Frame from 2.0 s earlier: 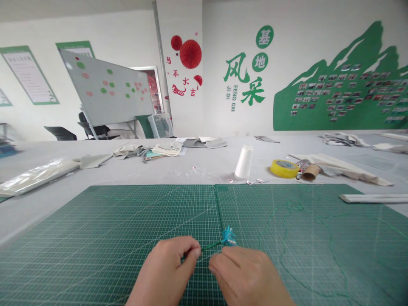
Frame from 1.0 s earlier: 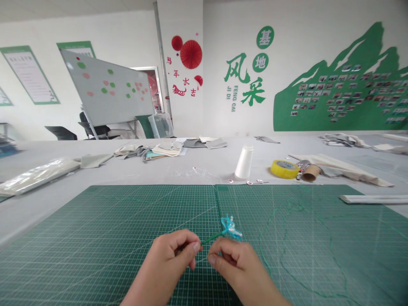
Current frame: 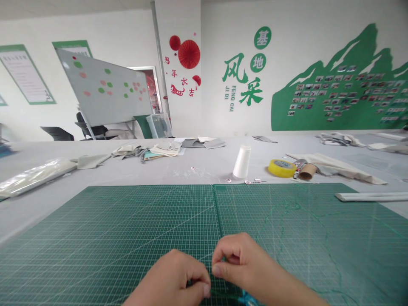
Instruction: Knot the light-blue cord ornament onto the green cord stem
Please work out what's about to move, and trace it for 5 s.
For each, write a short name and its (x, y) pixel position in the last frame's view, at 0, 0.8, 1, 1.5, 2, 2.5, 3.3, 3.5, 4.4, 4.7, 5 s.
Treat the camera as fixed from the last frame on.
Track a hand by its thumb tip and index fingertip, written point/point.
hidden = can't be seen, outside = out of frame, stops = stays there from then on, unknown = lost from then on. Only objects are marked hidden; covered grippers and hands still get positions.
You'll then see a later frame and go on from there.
light-blue cord ornament with green stem: (247, 299) (225, 236) (221, 231) (223, 229) (228, 232) (250, 283) (234, 249) (232, 244) (223, 230) (228, 234) (244, 269)
left hand: (202, 288)/outside (195, 247)/(192, 267) (194, 243)/(192, 263) (195, 241)/(196, 259) (199, 245)/(199, 261) (208, 277)/(210, 295) (196, 272)/(197, 296) (195, 261)/(191, 284) (197, 244)/(196, 261) (200, 248)/(200, 262) (206, 269)/(206, 286)
right hand: (216, 270)/(215, 279) (222, 259)/(220, 278) (222, 260)/(217, 277) (214, 255)/(213, 274) (206, 252)/(204, 264) (209, 261)/(212, 268) (216, 262)/(218, 278) (216, 260)/(218, 281) (212, 259)/(212, 276) (206, 256)/(206, 267) (206, 261)/(211, 271)

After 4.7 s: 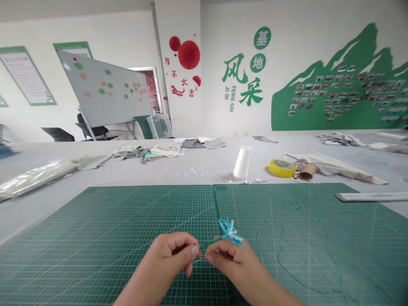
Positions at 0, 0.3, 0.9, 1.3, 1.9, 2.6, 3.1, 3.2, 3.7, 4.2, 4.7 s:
light-blue cord ornament with green stem: (228, 234) (244, 268) (253, 301) (237, 265) (224, 233) (230, 234) (254, 295) (255, 301) (248, 303) (232, 243) (227, 236)
left hand: (200, 248)/(200, 262) (206, 269)/(206, 285) (202, 299)/outside (198, 273)/(197, 297) (194, 246)/(192, 266) (202, 247)/(200, 264) (209, 284)/outside (207, 289)/outside (205, 290)/outside (198, 258)/(194, 282) (196, 247)/(193, 268)
right hand: (206, 255)/(206, 267) (206, 260)/(211, 271) (209, 272)/(217, 279) (216, 266)/(218, 280) (223, 271)/(218, 281) (208, 253)/(207, 268) (209, 266)/(215, 273) (209, 269)/(216, 275) (218, 265)/(221, 281) (223, 268)/(224, 286) (223, 271)/(219, 280)

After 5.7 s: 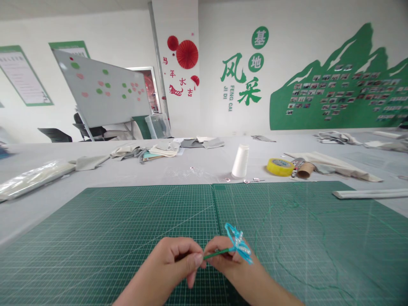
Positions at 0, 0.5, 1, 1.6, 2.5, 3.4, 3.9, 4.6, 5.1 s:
light-blue cord ornament with green stem: (235, 247) (253, 300) (238, 267) (226, 239) (222, 231) (227, 238) (227, 238) (228, 238) (227, 235)
left hand: (204, 256)/(204, 272) (203, 292)/outside (200, 271)/(196, 295) (194, 249)/(191, 271) (194, 242)/(193, 261) (202, 251)/(195, 265) (202, 250)/(195, 264) (203, 250)/(196, 264) (203, 247)/(196, 263)
right hand: (206, 254)/(205, 267) (208, 267)/(214, 273) (216, 262)/(218, 275) (217, 261)/(220, 279) (220, 265)/(220, 279) (222, 268)/(215, 273) (220, 267)/(213, 274) (216, 263)/(209, 268) (200, 260)/(199, 253)

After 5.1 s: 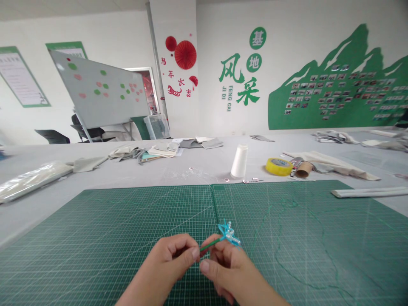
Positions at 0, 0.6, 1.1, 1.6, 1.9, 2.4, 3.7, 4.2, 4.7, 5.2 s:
light-blue cord ornament with green stem: (226, 236) (223, 232) (231, 242) (249, 279) (256, 300) (245, 291) (217, 220) (219, 220) (220, 221) (224, 223)
left hand: (201, 249)/(195, 266) (199, 246)/(194, 262) (204, 257)/(199, 263) (206, 277)/(207, 290) (210, 287)/(215, 303) (203, 278)/(199, 300) (187, 239)/(190, 244) (188, 236)/(193, 244) (190, 237)/(194, 246) (193, 239)/(196, 249)
right hand: (199, 262)/(198, 256) (204, 249)/(204, 253) (203, 255)/(213, 258) (211, 263)/(216, 266) (208, 265)/(211, 266) (217, 253)/(219, 260) (218, 261)/(214, 276) (220, 258)/(216, 270) (216, 256)/(215, 271) (211, 250)/(210, 266)

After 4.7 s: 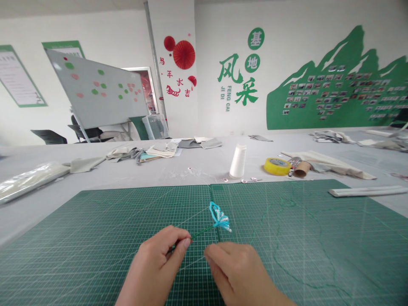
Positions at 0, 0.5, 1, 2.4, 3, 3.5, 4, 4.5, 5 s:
light-blue cord ornament with green stem: (218, 222) (222, 224) (244, 261) hidden (219, 225) (221, 223) (240, 253) (258, 299) (245, 297)
left hand: (188, 238)/(192, 248) (190, 240)/(193, 250) (200, 258)/(203, 277) (191, 265)/(192, 284) (186, 241)/(190, 249) (189, 239)/(193, 248) (199, 255)/(201, 273) (206, 299)/outside (197, 285)/outside
right hand: (214, 257)/(213, 272) (209, 251)/(208, 267) (209, 248)/(210, 256) (215, 252)/(217, 263) (218, 271)/(218, 283) (211, 260)/(214, 275) (210, 251)/(214, 257) (209, 264)/(212, 266) (214, 258)/(213, 267)

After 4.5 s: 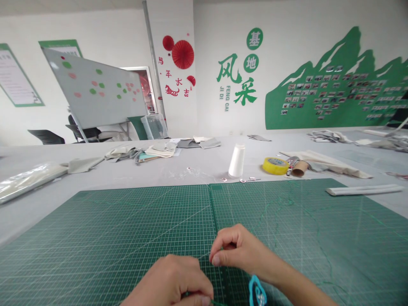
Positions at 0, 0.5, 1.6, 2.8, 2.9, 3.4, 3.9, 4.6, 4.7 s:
light-blue cord ornament with green stem: (256, 296) (243, 294) (215, 219) (251, 299) (248, 296) (231, 254) (219, 224) (224, 226) (232, 237)
left hand: (205, 297)/outside (196, 284)/outside (185, 237)/(190, 242) (201, 285)/outside (200, 281)/(195, 304) (188, 255)/(188, 274) (185, 241)/(190, 241) (192, 243)/(194, 254) (196, 248)/(197, 264)
right hand: (208, 263)/(211, 265) (213, 257)/(212, 266) (211, 266)/(218, 280) (212, 253)/(218, 261) (211, 251)/(218, 260) (212, 253)/(214, 268) (208, 266)/(215, 289) (205, 255)/(208, 270) (205, 254)/(208, 265)

